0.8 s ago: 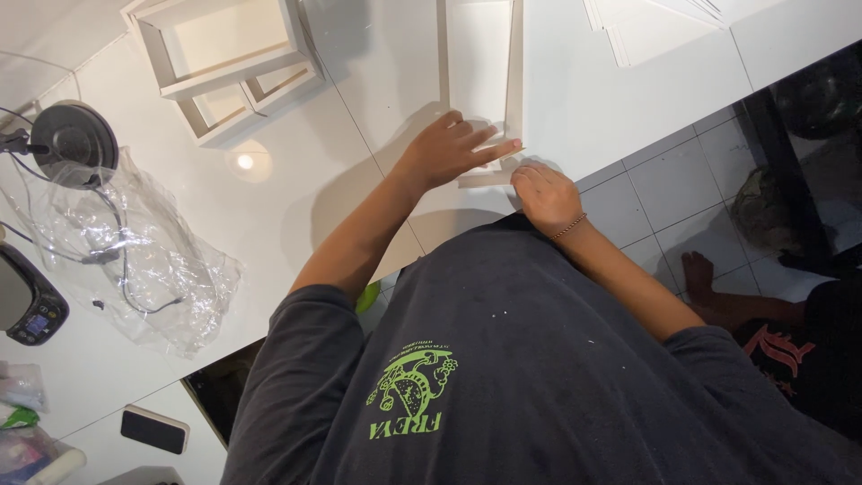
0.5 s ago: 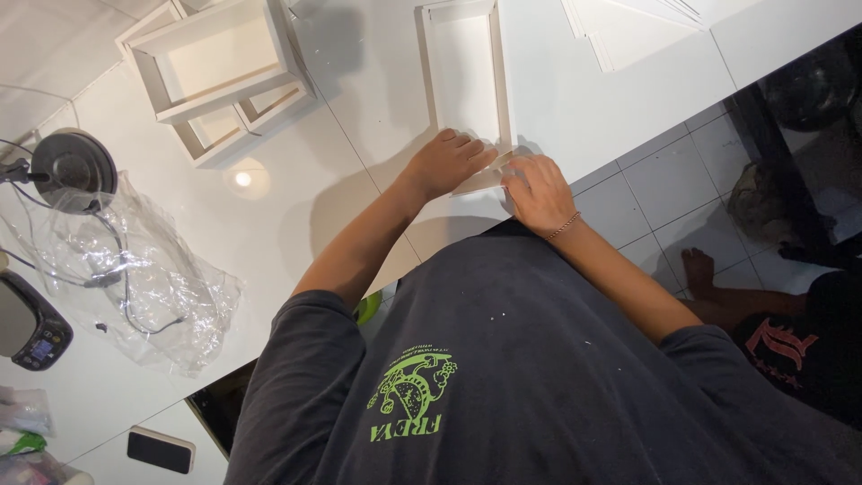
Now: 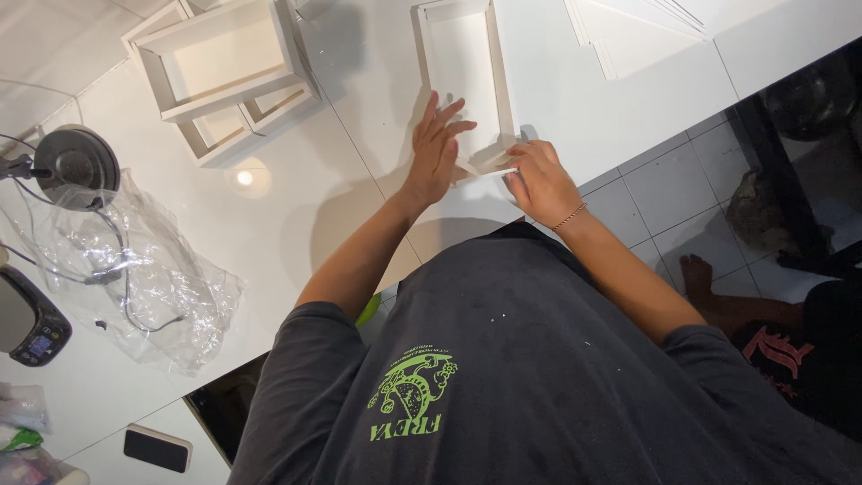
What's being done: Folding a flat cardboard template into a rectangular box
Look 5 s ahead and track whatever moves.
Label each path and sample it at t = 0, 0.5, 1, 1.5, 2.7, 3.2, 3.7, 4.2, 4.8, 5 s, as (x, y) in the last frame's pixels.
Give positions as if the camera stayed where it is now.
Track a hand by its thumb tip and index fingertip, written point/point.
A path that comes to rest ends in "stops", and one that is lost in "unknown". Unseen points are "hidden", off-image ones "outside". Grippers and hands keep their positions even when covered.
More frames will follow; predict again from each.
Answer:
white rectangular cardboard box: (465, 86) (468, 84) (472, 73) (466, 69) (461, 68) (460, 67) (460, 65) (459, 66) (481, 94) (486, 94)
left hand: (454, 142)/(474, 128) (466, 180)/(459, 161) (466, 153)/(455, 134) (467, 157)/(451, 132) (473, 152)/(448, 128) (477, 147)/(455, 136) (472, 143)/(457, 145) (470, 142)/(464, 100) (459, 183)/(424, 148) (455, 178)/(428, 149)
right hand: (507, 171)/(512, 170) (510, 167)/(513, 160) (509, 143)/(517, 121) (507, 146)/(501, 117) (496, 143)/(487, 125) (485, 145)/(479, 137) (481, 143)/(482, 142) (478, 155)/(487, 142) (454, 176)/(468, 175) (458, 178)/(472, 175)

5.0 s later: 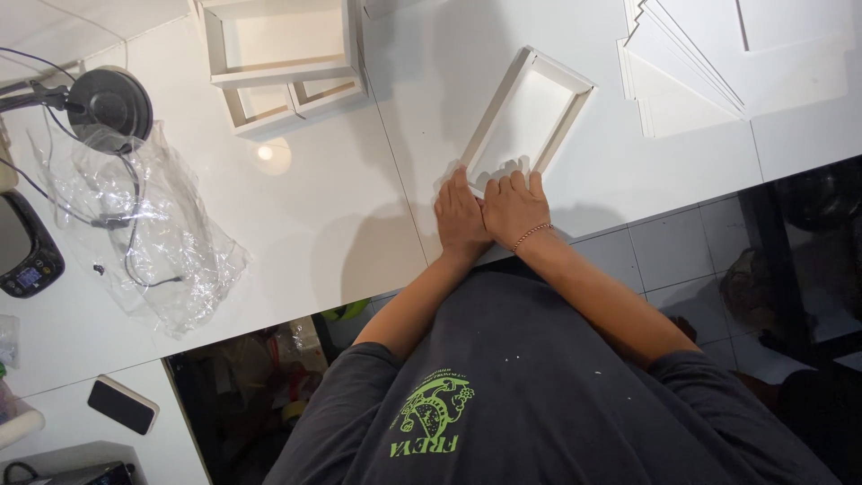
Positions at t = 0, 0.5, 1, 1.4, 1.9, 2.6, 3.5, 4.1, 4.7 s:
white rectangular cardboard box: (528, 127) (509, 173) (506, 183) (508, 183) (514, 190) (529, 191) (513, 190) (520, 187) (493, 211)
left hand: (482, 199)/(461, 167) (467, 246)/(437, 168) (465, 247)/(448, 167) (460, 245)/(446, 160) (458, 256)/(452, 162) (470, 245)/(469, 161) (454, 192)/(437, 166) (427, 179)/(447, 161) (404, 188)/(422, 186)
right hand: (483, 200)/(497, 200) (597, 159)/(622, 123) (534, 163)/(564, 124) (584, 207)/(573, 192) (559, 238)/(577, 132) (633, 380)/(683, 398) (606, 173)/(587, 153) (630, 178)/(600, 169) (527, 252)/(581, 147)

